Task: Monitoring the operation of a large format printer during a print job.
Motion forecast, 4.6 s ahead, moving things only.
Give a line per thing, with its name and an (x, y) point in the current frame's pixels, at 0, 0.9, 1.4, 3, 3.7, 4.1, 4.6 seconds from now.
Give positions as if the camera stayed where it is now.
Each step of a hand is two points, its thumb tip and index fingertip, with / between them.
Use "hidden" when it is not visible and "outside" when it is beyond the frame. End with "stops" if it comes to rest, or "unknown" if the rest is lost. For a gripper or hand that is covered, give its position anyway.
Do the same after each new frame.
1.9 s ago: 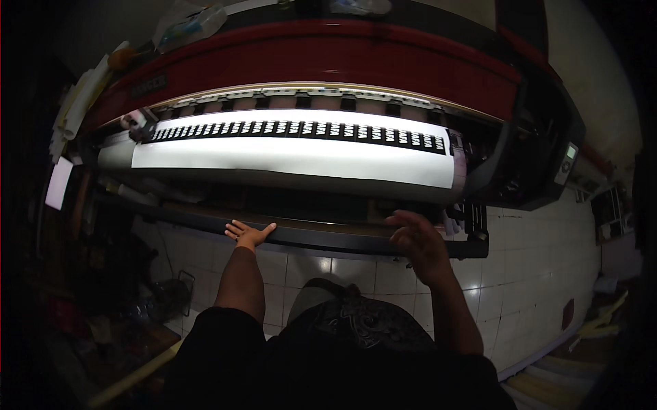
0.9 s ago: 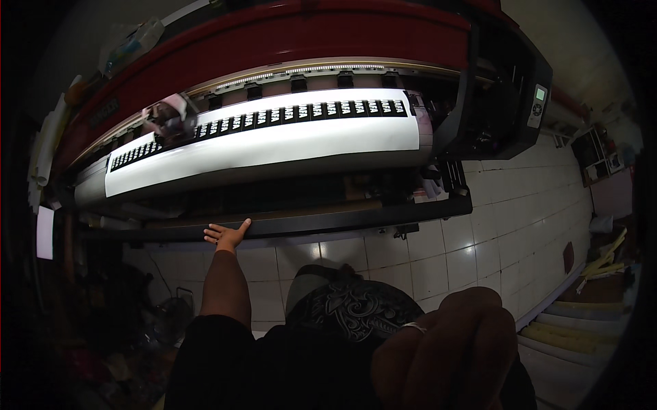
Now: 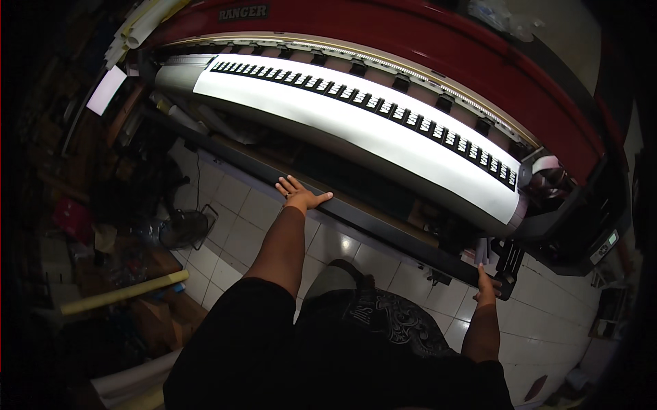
right hand: (483, 262)/(501, 286) (473, 266)/(503, 280) (476, 264)/(504, 282) (468, 267)/(497, 283) stops

